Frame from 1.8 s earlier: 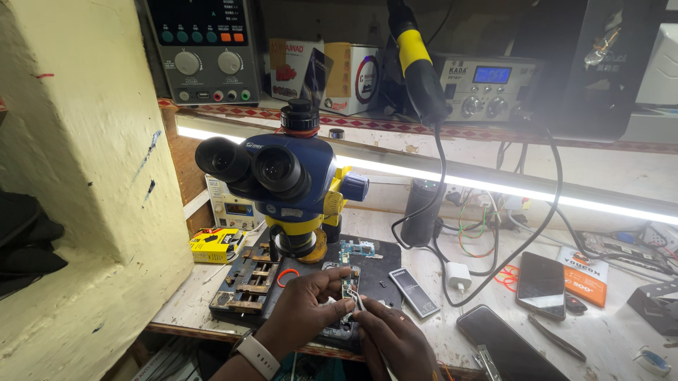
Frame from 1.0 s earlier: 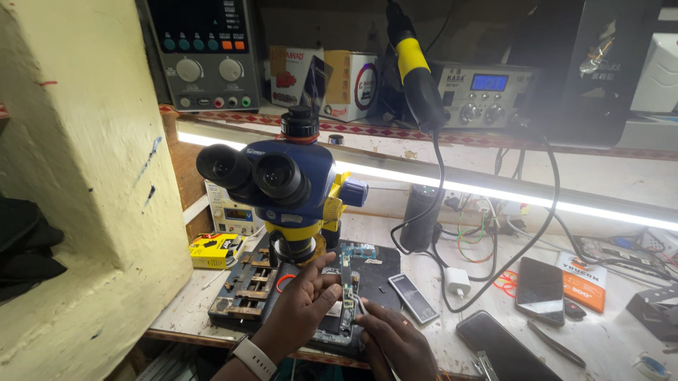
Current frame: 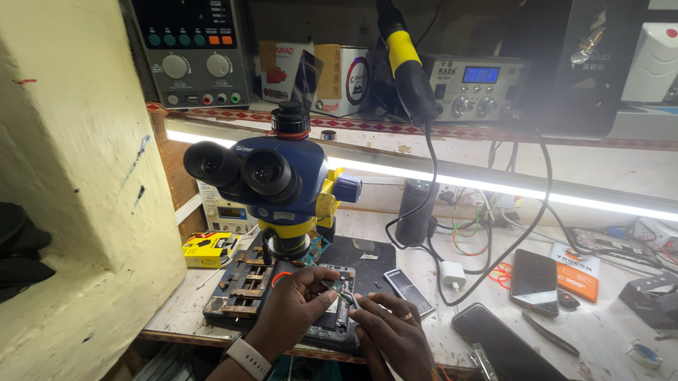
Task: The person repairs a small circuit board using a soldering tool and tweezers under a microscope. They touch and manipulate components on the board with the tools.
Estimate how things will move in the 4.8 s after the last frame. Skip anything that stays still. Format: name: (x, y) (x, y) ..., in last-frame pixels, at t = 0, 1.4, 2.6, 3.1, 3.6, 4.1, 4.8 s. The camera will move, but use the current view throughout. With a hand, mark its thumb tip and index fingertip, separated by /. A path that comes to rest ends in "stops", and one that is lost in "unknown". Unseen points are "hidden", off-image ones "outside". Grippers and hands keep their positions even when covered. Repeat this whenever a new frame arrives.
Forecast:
blue-green phone circuit board: (317, 266) (324, 268) (331, 271) (330, 272) (326, 271) (328, 270) (343, 272)
left hand: (334, 295)/(337, 280) (334, 287)/(336, 282) (333, 291)/(341, 284) (332, 289)/(339, 288) (335, 295)/(339, 289) (341, 303)/(342, 289) (342, 311)/(349, 280)

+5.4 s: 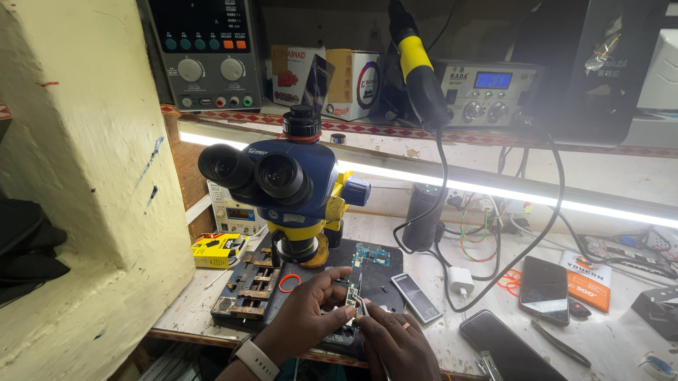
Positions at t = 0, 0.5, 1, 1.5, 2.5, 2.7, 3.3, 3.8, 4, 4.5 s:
left hand: (350, 310)/(349, 273) (340, 303)/(352, 285) (348, 302)/(354, 282) (349, 303)/(353, 284) (352, 309)/(354, 286) (353, 308)/(355, 285) (347, 305)/(353, 285) (348, 304)/(354, 287) (352, 304)/(354, 283) (351, 299)/(350, 273)

